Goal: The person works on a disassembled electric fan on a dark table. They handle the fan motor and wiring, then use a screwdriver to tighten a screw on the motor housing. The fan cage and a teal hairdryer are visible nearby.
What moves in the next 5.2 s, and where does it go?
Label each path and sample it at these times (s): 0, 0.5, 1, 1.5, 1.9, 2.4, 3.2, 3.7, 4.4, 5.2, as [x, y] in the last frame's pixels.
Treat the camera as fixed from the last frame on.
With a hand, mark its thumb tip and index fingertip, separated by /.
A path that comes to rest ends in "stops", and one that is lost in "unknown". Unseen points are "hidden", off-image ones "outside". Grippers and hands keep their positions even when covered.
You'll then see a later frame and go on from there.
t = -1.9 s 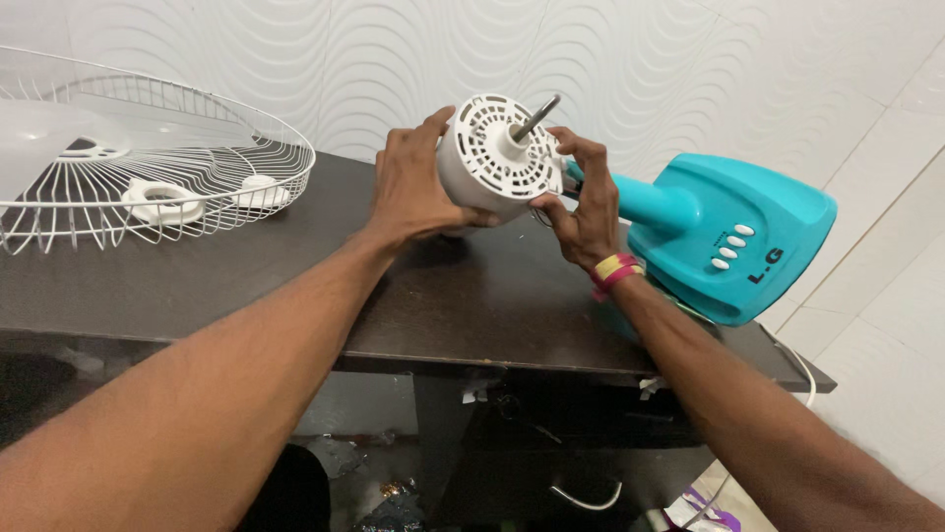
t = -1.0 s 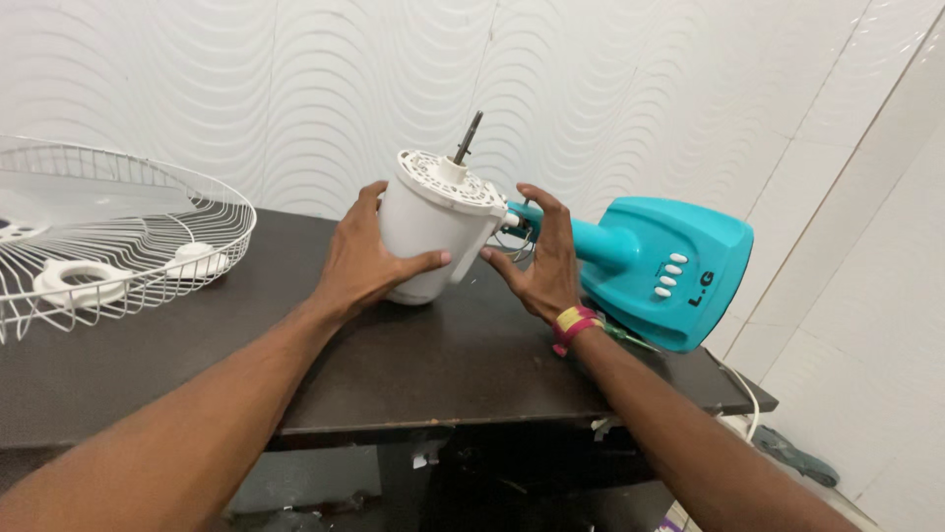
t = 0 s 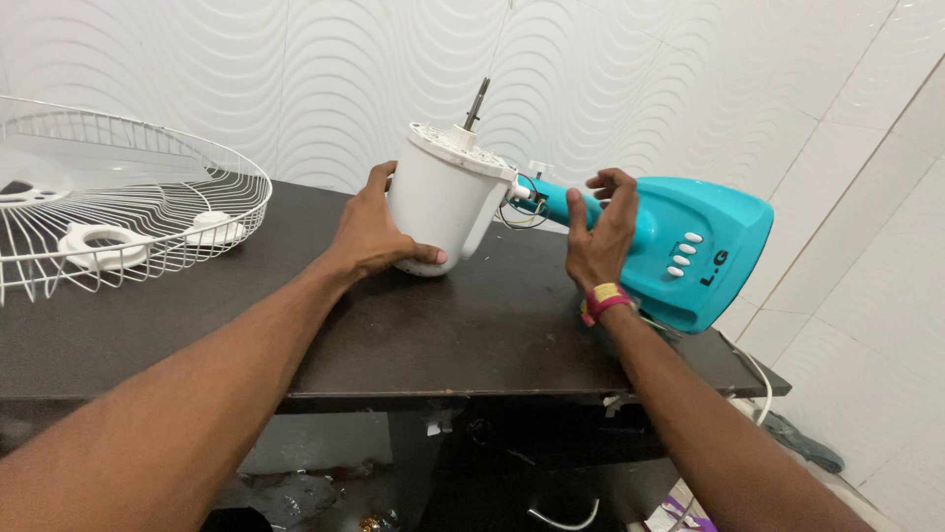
teal fan base: [684, 251] [684, 251] [678, 225] [664, 225] [657, 219] [648, 215] stops
left hand: [445, 261]/[395, 167] [443, 262]/[396, 172] [445, 262]/[393, 170] [441, 263]/[387, 176] [441, 262]/[384, 177] [442, 259]/[388, 174] [444, 256]/[388, 176] [439, 241]/[392, 178] [449, 245]/[397, 177] [341, 170]/[338, 155]
right hand: [568, 187]/[599, 171] [704, 271]/[800, 268] [714, 168]/[763, 152] [708, 164]/[738, 153] [704, 168]/[736, 159] [687, 171]/[745, 161] [498, 207]/[526, 170] [500, 208]/[530, 172] [501, 214]/[538, 171] [525, 195]/[558, 176]

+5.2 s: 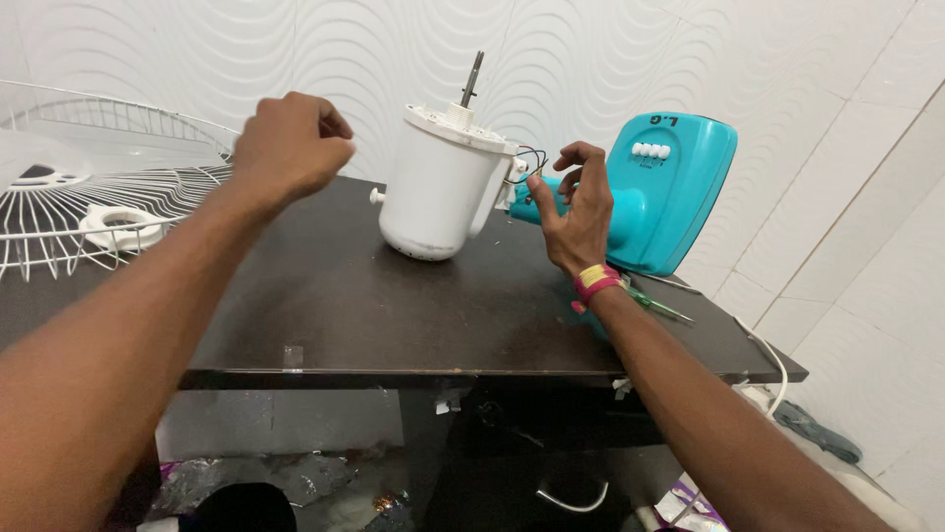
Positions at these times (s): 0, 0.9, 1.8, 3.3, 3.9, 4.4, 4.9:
white plastic ring nut: [123, 226] [134, 242] [183, 200] [448, 298] [456, 280] stops
white round blade cap: hidden [214, 224] [239, 167] [331, 216] stops
left hand: [344, 154]/[342, 139] [185, 249]/[228, 212] [211, 188]/[216, 148] [462, 282]/[448, 254] [462, 298]/[472, 266] [371, 211]/[362, 191] [123, 184]/[71, 179]

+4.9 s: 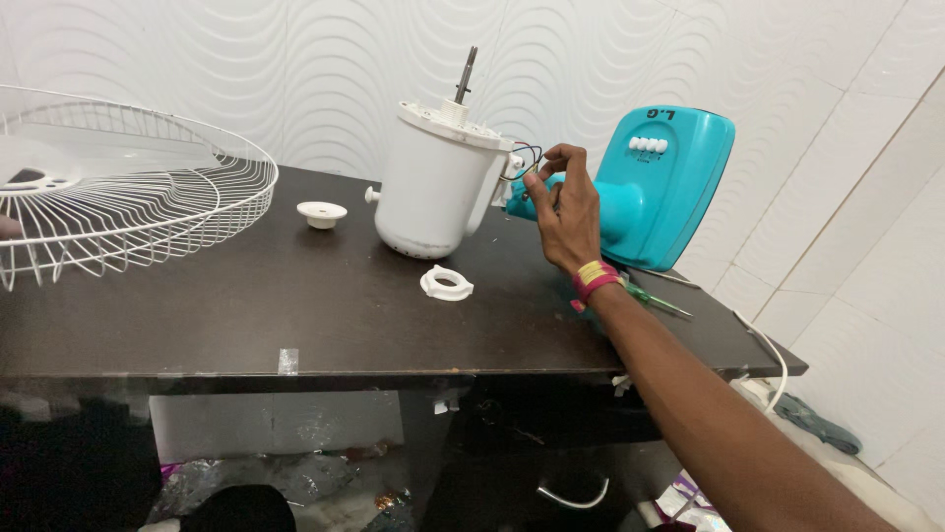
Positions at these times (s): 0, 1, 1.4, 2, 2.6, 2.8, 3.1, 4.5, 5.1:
clear plastic fan blade: [44, 154] [156, 39] [385, 68] [423, 106] [435, 72] stops
left hand: [110, 182]/[57, 177] [202, 97]/[132, 113] [362, 136]/[321, 67] [361, 185]/[353, 119] [362, 141]/[376, 121] [430, 152]/[397, 117] [448, 205]/[398, 130] stops
right hand: [526, 172]/[551, 157] [523, 176]/[547, 161] [523, 178]/[548, 162] [525, 178]/[550, 162] [500, 185]/[535, 131] [503, 176]/[520, 132] [493, 171]/[503, 139] [512, 189]/[514, 157] [514, 160]/[515, 138]

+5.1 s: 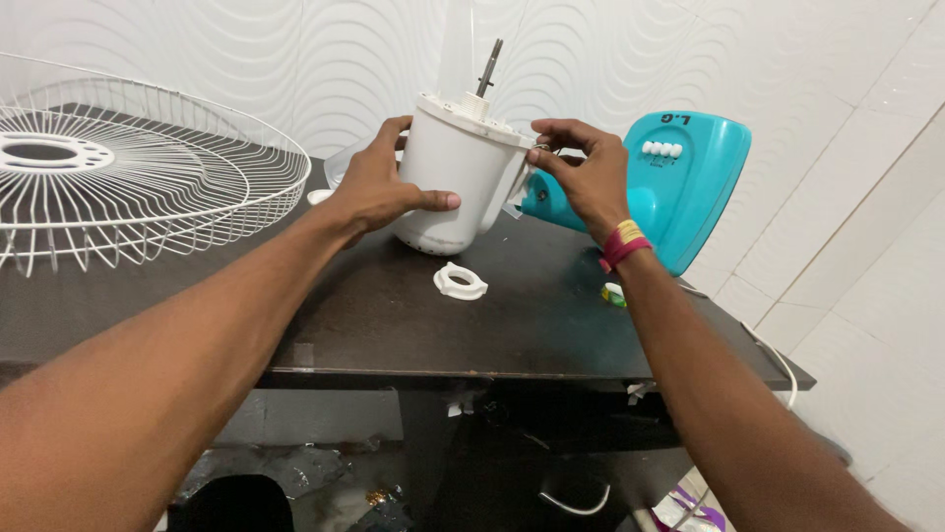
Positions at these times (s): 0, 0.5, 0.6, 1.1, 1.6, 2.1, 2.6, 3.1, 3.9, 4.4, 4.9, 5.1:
green screwdriver: [661, 300] [661, 300] [661, 300] [661, 300] [661, 300] [657, 302] [656, 304] [649, 73] [507, 42] [501, 29] [500, 18] [499, 14]
left hand: [460, 206]/[415, 123] [460, 209]/[414, 123] [460, 209]/[414, 123] [460, 208]/[415, 123] [460, 210]/[415, 123] [460, 212]/[413, 127] [469, 216]/[407, 115] [476, 216]/[428, 81] [470, 212]/[434, 90] [473, 212]/[431, 89] [479, 222]/[412, 83] [473, 225]/[409, 84]
right hand: [533, 157]/[534, 134] [539, 141]/[520, 135] [534, 142]/[517, 135] [528, 166]/[519, 133] [514, 187]/[521, 136] [563, 165]/[578, 135] [642, 302]/[624, 278] [667, 63]/[688, 22] [535, 36]/outside [523, 29]/outside [523, 25]/outside [522, 27]/outside

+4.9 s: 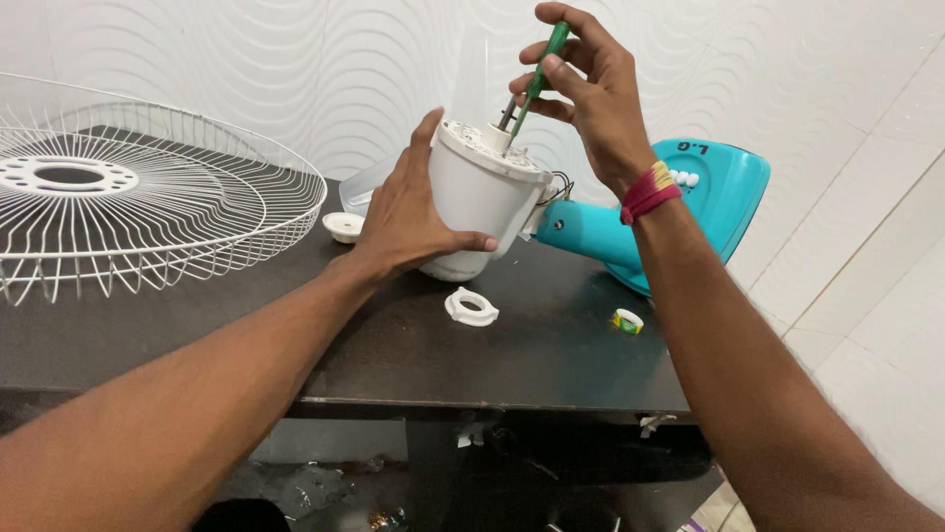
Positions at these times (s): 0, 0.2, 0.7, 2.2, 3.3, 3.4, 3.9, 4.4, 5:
white fan motor housing: [477, 198] [477, 197] [484, 189] [496, 235] stops
green screwdriver: [539, 80] [543, 83] [568, 163] [534, 285] [519, 282] [517, 282] [570, 257] [581, 260] [561, 246]
left hand: [495, 246]/[434, 111] [489, 249]/[431, 112] [466, 253]/[463, 129] [488, 276]/[486, 179] stops
right hand: [544, 60]/[541, 16] [545, 64]/[550, 18] [562, 144]/[592, 125] [541, 303]/[553, 306] [534, 292]/[556, 293] [532, 289]/[558, 292] [577, 262]/[553, 278] [569, 255]/[562, 256] [563, 264]/[571, 264]

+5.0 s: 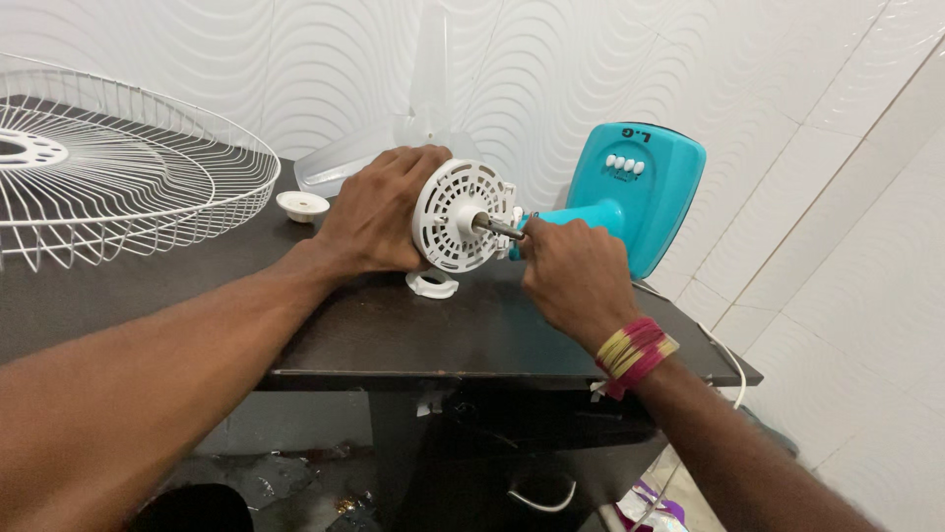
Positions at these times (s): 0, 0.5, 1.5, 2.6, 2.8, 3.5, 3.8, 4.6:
green screwdriver: [523, 228] [517, 241] [518, 247] [523, 215] [513, 204] [515, 205] [522, 214] [525, 216]
left hand: [450, 257]/[448, 167] [453, 260]/[448, 174] [451, 263]/[450, 177] [442, 262]/[448, 163] [448, 261]/[448, 164] [449, 267]/[455, 164] [448, 265]/[462, 157] [448, 264]/[484, 161]
right hand: [525, 246]/[533, 247] [516, 250]/[536, 268] [524, 246]/[529, 257] [521, 212]/[528, 207] [526, 189]/[531, 206] [527, 186]/[535, 212] [522, 217]/[533, 208] [529, 223]/[540, 213]

